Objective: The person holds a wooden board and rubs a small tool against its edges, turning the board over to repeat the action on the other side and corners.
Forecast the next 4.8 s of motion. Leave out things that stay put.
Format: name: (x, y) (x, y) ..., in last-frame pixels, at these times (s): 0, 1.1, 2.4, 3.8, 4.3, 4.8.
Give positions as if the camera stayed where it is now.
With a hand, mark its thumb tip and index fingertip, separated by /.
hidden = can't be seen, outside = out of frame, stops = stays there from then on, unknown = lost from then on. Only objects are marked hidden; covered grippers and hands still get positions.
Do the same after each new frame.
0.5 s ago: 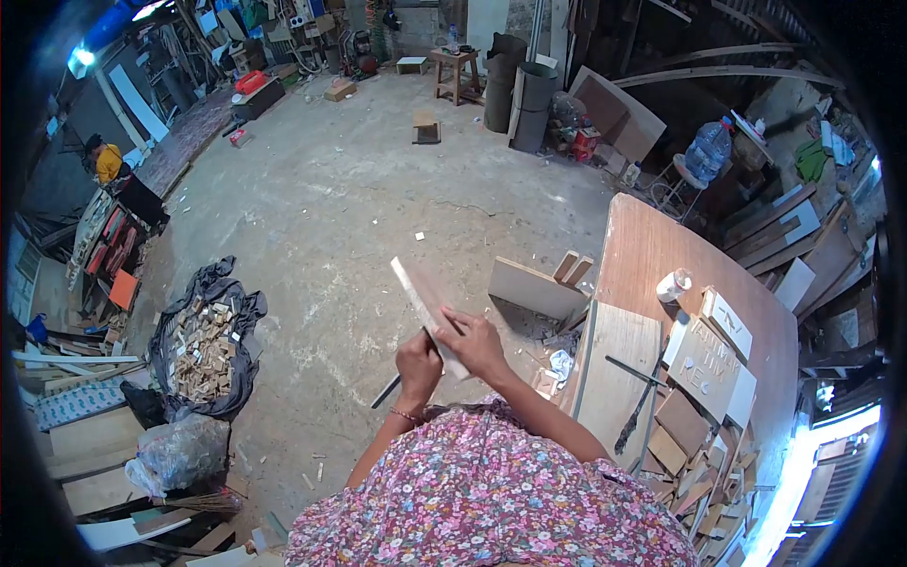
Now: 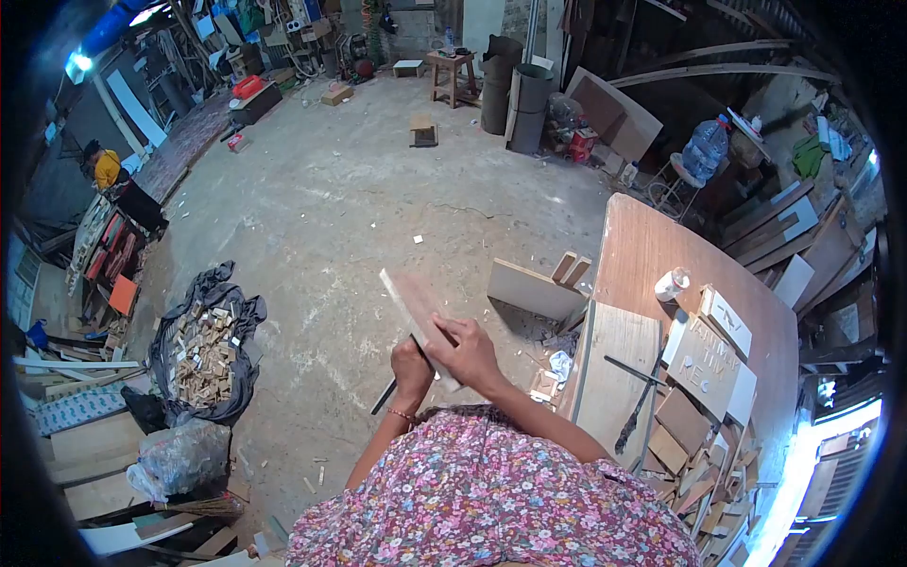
brown rectangular wooden board: (421, 325) (435, 304) (433, 318) (434, 313) (446, 296) (463, 291)
thin dark metal file: (397, 380) (408, 377) (399, 377) (405, 380) (417, 373) (434, 335)
left hand: (429, 339)/(430, 342) (444, 350)/(445, 347) (437, 346)/(438, 344) (439, 348)/(441, 346) (453, 349)/(455, 346) (447, 324)/(444, 323)
right hand: (429, 343)/(441, 317) (442, 315)/(450, 305) (439, 333)/(450, 312) (439, 328)/(450, 309) (453, 308)/(458, 300) (489, 285)/(461, 290)

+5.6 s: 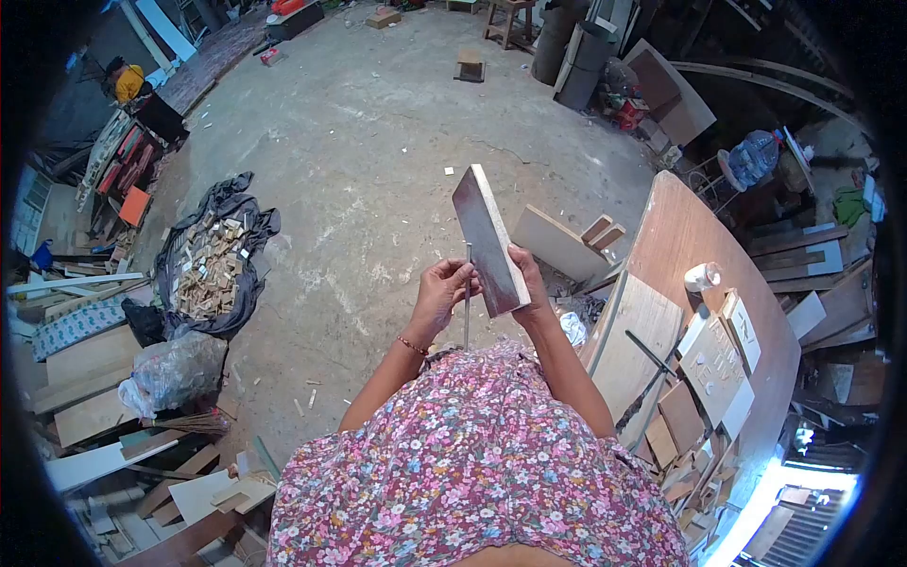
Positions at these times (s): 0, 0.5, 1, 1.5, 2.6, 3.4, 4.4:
brown rectangular wooden board: (489, 241) (493, 219) (508, 211) (503, 209) (506, 213) (513, 207) (509, 216)
thin dark metal file: (466, 299) (475, 307) (479, 307) (477, 305) (479, 303) (484, 300) (478, 293)
left hand: (466, 264)/(470, 265) (479, 281)/(487, 263) (490, 282)/(495, 260) (490, 282)/(497, 264) (486, 276)/(498, 269) (497, 286)/(504, 271) (493, 285)/(494, 269)
right hand: (513, 244)/(489, 249) (493, 242)/(505, 214) (496, 244)/(517, 205) (488, 247)/(507, 208) (499, 253)/(513, 214) (505, 235)/(521, 202) (501, 244)/(518, 215)

